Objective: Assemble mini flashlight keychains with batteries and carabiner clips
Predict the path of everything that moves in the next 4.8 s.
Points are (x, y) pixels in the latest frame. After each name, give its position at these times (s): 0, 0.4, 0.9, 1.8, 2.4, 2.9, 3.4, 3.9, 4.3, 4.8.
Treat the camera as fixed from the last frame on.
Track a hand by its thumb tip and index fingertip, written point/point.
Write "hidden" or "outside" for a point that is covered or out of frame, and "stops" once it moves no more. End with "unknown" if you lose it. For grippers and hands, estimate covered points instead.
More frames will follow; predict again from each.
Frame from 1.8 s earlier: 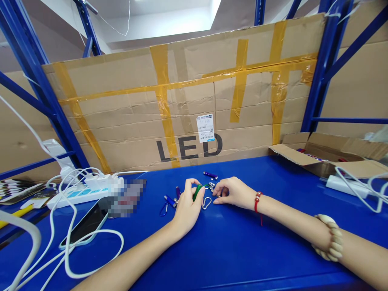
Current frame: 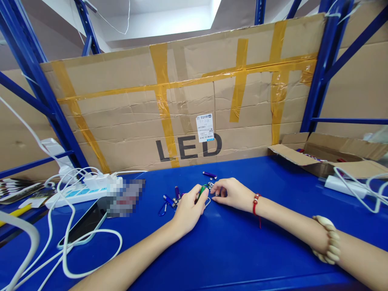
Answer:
green mini flashlight body: (201, 192) (202, 191) (201, 191) (201, 191) (202, 192) (203, 193) (202, 189) (205, 191) (209, 198) (210, 199)
left hand: (208, 189)/(203, 202) (209, 189)/(204, 202) (208, 190)/(203, 202) (209, 190)/(203, 202) (209, 191)/(204, 203) (210, 193)/(212, 199) (206, 189)/(209, 193) (207, 191)/(214, 189) (211, 198)/(219, 196) (212, 199)/(219, 196)
right hand: (214, 199)/(212, 195) (217, 197)/(212, 195) (213, 201)/(214, 196) (212, 201)/(214, 197) (210, 199)/(214, 197) (208, 186)/(209, 184) (210, 184)/(208, 185) (210, 187)/(208, 184) (214, 199)/(219, 201) (214, 199)/(216, 206)

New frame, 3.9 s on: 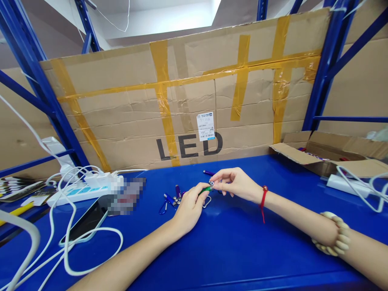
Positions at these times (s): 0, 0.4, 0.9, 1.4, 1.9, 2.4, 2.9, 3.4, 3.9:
green mini flashlight body: (206, 190) (210, 196) (211, 197) (208, 192) (205, 190) (201, 193) stops
left hand: (208, 190)/(215, 188) (212, 197)/(220, 194) (212, 198)/(220, 194) (209, 193)/(216, 188) (209, 191)/(213, 185) (208, 190)/(211, 183) (210, 192)/(214, 185) stops
right hand: (211, 186)/(209, 183) (215, 198)/(220, 200) (215, 197)/(217, 204) (211, 191)/(213, 199) (209, 188)/(213, 188) (213, 189)/(210, 186) (214, 191)/(211, 189) stops

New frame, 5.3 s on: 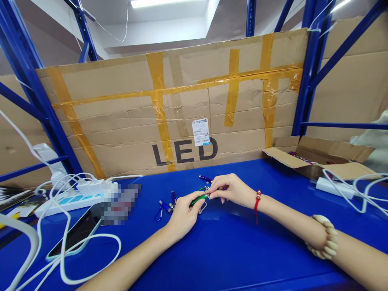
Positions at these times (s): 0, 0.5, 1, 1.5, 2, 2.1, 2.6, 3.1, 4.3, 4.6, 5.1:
green mini flashlight body: (198, 199) (201, 203) (201, 204) (200, 202) (200, 201) (200, 201) stops
left hand: (205, 198)/(210, 194) (205, 201)/(210, 204) (205, 204)/(209, 206) (204, 202)/(206, 207) (206, 201)/(207, 201) (206, 201)/(208, 201) (207, 205)/(213, 201) (206, 202)/(214, 199) (205, 204)/(213, 204) (204, 204)/(211, 204) (205, 204)/(209, 204)
right hand: (208, 197)/(207, 196) (208, 200)/(210, 198) (208, 204)/(211, 202) (205, 200)/(212, 203) (205, 196)/(213, 203) (206, 196)/(214, 203) (210, 202)/(214, 211) (207, 202)/(211, 204) (211, 203)/(210, 204) (210, 202)/(212, 203) (207, 202)/(211, 200)

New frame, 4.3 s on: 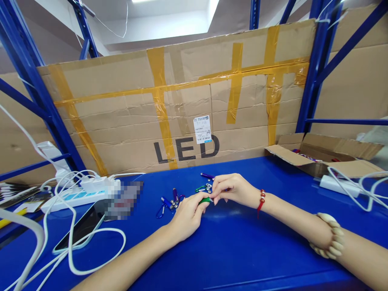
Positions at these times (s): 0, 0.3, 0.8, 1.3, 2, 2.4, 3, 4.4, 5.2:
left hand: (207, 201)/(214, 201) (206, 201)/(213, 201) (207, 201)/(211, 202) (206, 201)/(211, 202) (205, 195)/(208, 194) (207, 199)/(208, 201) (207, 201)/(211, 201) (206, 203)/(208, 205) (207, 197)/(208, 197)
right hand: (213, 200)/(212, 202) (212, 199)/(214, 200) (209, 199)/(213, 198) (208, 198)/(215, 201) (206, 189)/(213, 195) (210, 196)/(215, 199) (206, 197)/(218, 202) (211, 201)/(213, 200) (207, 190)/(214, 200)

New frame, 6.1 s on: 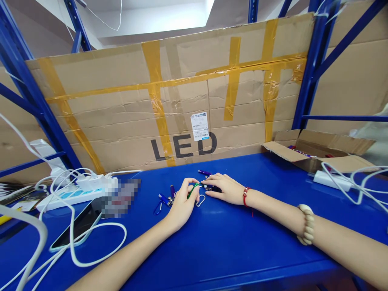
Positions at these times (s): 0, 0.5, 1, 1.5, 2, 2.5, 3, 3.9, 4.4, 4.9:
green mini flashlight body: (192, 189) (194, 190) (194, 192) (195, 192) (196, 192) (196, 192) (196, 192) (196, 192) (196, 192) (200, 195)
left hand: (200, 185)/(200, 185) (201, 186)/(201, 185) (202, 187)/(202, 186) (203, 188)/(204, 187) (204, 189)/(204, 187) (204, 189)/(204, 187) (204, 189)/(204, 187) (204, 189)/(205, 188) (203, 189)/(205, 189) (206, 194)/(204, 197)
right hand: (206, 193)/(201, 184) (209, 188)/(206, 188) (209, 184)/(204, 183) (208, 188)/(207, 186) (207, 188)/(207, 185) (206, 188)/(208, 184) (207, 188)/(208, 184) (207, 188)/(208, 185) (206, 182)/(204, 179) (208, 192)/(208, 191)

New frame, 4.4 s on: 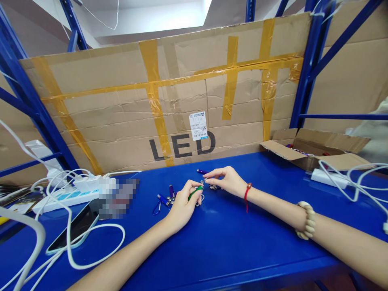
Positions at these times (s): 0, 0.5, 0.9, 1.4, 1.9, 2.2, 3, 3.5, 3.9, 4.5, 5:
green mini flashlight body: (195, 192) (198, 195) (203, 201) (199, 194) (196, 192) (197, 193) (198, 196) (200, 196) (201, 200) (198, 193) (196, 190)
left hand: (202, 189)/(203, 189) (205, 193)/(203, 197) (206, 202)/(207, 206) (202, 196)/(210, 194) (202, 190)/(206, 190) (203, 192)/(207, 190) (201, 197)/(204, 200) (204, 198)/(203, 198) (203, 202)/(203, 206) (202, 193)/(210, 189) (200, 190)/(205, 188)
right hand: (204, 181)/(203, 178) (207, 191)/(207, 190) (210, 202)/(211, 201) (201, 193)/(211, 198) (206, 191)/(202, 185) (207, 191)/(203, 188) (202, 194)/(208, 196) (206, 196)/(211, 197) (204, 201)/(215, 209) (200, 186)/(213, 201) (202, 187)/(204, 186)

